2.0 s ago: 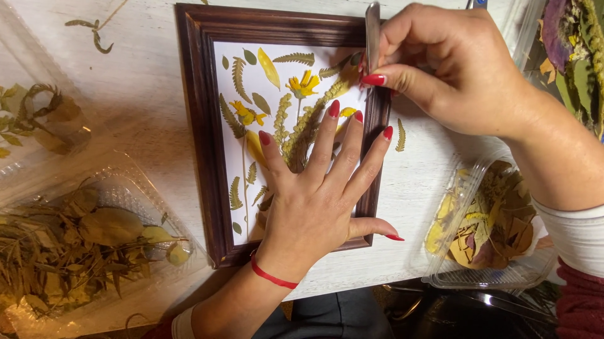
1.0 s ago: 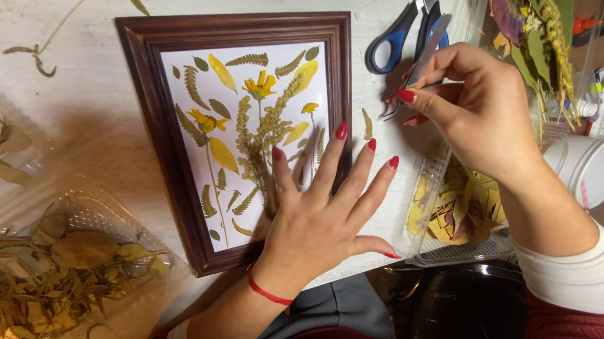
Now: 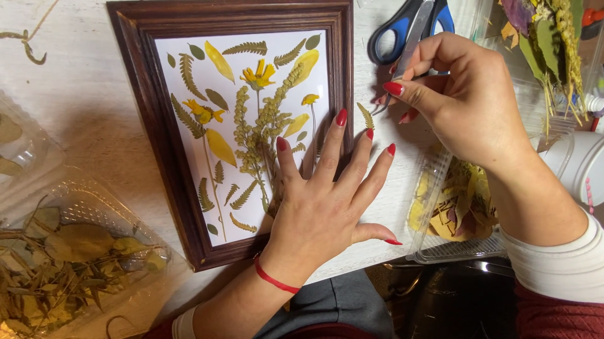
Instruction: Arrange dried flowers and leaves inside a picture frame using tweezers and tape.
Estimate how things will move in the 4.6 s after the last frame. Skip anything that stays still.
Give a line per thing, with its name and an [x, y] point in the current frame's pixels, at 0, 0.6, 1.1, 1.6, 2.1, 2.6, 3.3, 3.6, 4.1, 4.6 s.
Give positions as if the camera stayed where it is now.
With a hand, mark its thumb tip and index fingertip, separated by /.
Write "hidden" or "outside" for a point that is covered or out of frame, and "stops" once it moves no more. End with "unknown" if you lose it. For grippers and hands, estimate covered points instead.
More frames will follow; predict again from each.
metal tweezers: [408, 53] [393, 49] [412, 43] [363, 35] [352, 38] [345, 38] [344, 40] [342, 41] [401, 35] [341, 135]
small green fern leaflet: [366, 117] [365, 118] [374, 116] [327, 98] [324, 102] [317, 101] [315, 101] [314, 100] [312, 101] [304, 96]
left hand: [394, 243]/[388, 150] [394, 242]/[383, 148] [398, 263]/[391, 166] [377, 249]/[347, 151] [374, 240]/[346, 142] [375, 244]/[347, 140] [374, 239]/[346, 138] [376, 241]/[344, 136] [374, 240]/[339, 135] [372, 239]/[337, 148]
right hand: [397, 85]/[407, 73] [385, 80]/[393, 70] [406, 68]/[414, 61] [353, 49]/[364, 43] [344, 56]/[355, 45] [336, 52]/[346, 40] [335, 57]/[348, 44] [333, 58]/[346, 42] [382, 53]/[384, 48] [346, 152]/[351, 125]

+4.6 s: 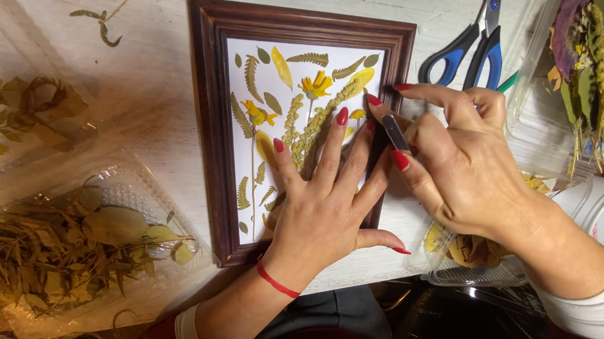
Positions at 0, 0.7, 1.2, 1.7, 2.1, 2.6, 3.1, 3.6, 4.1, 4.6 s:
metal tweezers: [399, 143] [377, 151] [376, 150] [379, 152] [410, 144] [418, 141] [373, 160] [494, 125] [466, 22] [451, 19]
left hand: [405, 250]/[386, 154] [400, 247]/[380, 158] [402, 250]/[378, 157] [401, 248]/[378, 154] [398, 244]/[375, 150] [401, 245]/[386, 152] [390, 338]/[323, 217] [397, 279]/[348, 153] [410, 226]/[381, 113] [410, 222]/[379, 113]
right hand: [402, 162]/[412, 135] [378, 168]/[379, 123] [378, 167]/[384, 129] [379, 168]/[385, 129] [413, 159]/[425, 156] [415, 151]/[425, 151] [375, 175]/[390, 161] [482, 127]/[476, 132] [453, 19]/[474, 31] [433, 20]/[458, 32]

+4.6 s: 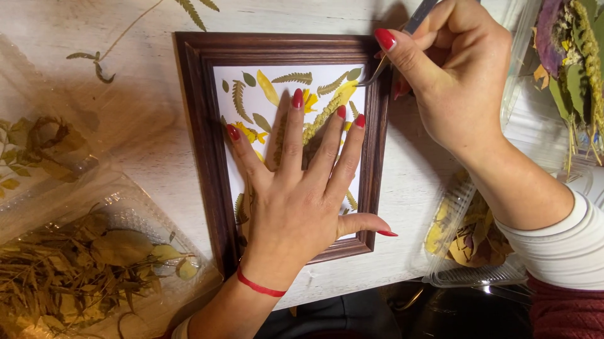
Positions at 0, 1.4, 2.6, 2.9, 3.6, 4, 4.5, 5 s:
metal tweezers: [406, 34] [512, 59] [464, 19] [442, 3] [416, 17] [414, 22] [420, 24] [414, 13]
left hand: [392, 228]/[352, 125] [288, 115]/[266, 82] [380, 174]/[388, 132] [366, 185]/[365, 132] [375, 197]/[349, 118] [377, 197]/[354, 117] [376, 195]/[352, 116] [381, 225]/[366, 157]
right hand: [390, 36]/[414, 45] [496, 82]/[502, 77] [437, 38]/[469, 37] [415, 21]/[440, 20] [393, 28]/[421, 37] [389, 33]/[415, 36] [397, 32]/[424, 41] [402, 21]/[420, 34]

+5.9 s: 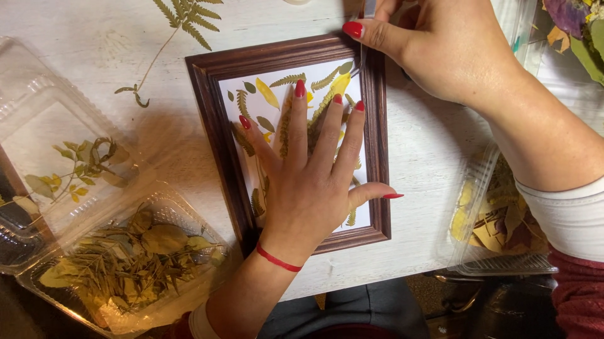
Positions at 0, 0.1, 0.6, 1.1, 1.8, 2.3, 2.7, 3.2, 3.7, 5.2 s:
metal tweezers: [367, 15] [367, 17] [370, 14] [356, 21] [369, 27] [390, 34] [392, 33] [397, 27] [403, 22] [356, 22]
left hand: [397, 200]/[355, 113] [397, 202]/[356, 110] [396, 199]/[354, 114] [397, 198]/[354, 116] [397, 199]/[355, 118] [399, 202]/[358, 118] [398, 199]/[357, 118] [397, 212]/[354, 122] [370, 201]/[316, 110] [370, 208]/[356, 119]
right hand: [356, 25]/[378, 38] [355, 29]/[373, 41] [359, 22]/[376, 34] [352, 35]/[361, 37] [358, 41]/[373, 39] [372, 39]/[399, 41] [372, 40]/[398, 47] [378, 36]/[400, 40] [388, 27]/[406, 32] [349, 36]/[357, 42]

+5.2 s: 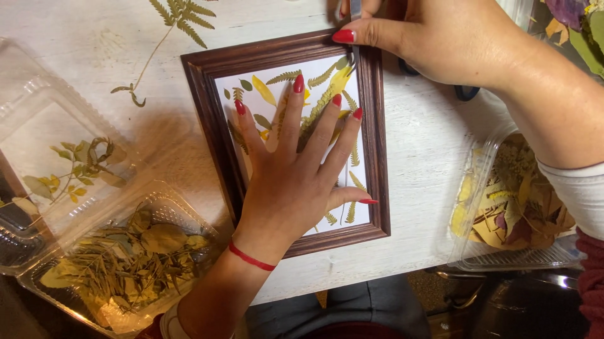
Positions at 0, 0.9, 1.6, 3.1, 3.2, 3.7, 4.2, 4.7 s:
metal tweezers: [355, 15] [350, 18] [356, 24] [428, 98] [422, 103] [420, 103] [422, 75] [421, 70]
yellow pressed leaf: [340, 80] [338, 81] [339, 83] [428, 153] [424, 156] [425, 153] [401, 133] [396, 127]
left hand: [371, 204]/[357, 115] [374, 210]/[359, 120] [374, 213]/[358, 122] [437, 285]/[430, 196] [437, 282]/[430, 194] [435, 276]/[425, 190] [434, 280]/[422, 193] [444, 260]/[427, 169]
right hand: [349, 30]/[356, 36] [341, 38]/[348, 38] [348, 45]/[355, 28] [432, 124]/[446, 101] [431, 129]/[443, 107] [426, 129]/[441, 106] [415, 95]/[433, 84] [415, 86]/[434, 75]

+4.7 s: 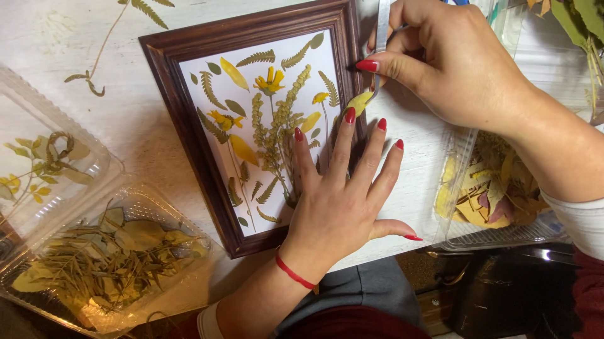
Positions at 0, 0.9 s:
metal tweezers: [380, 41] outside
yellow pressed leaf: [358, 105] [353, 116]
left hand: [415, 239]/[394, 147] [199, 38]/[204, 9]
right hand: [376, 59]/[394, 46] outside

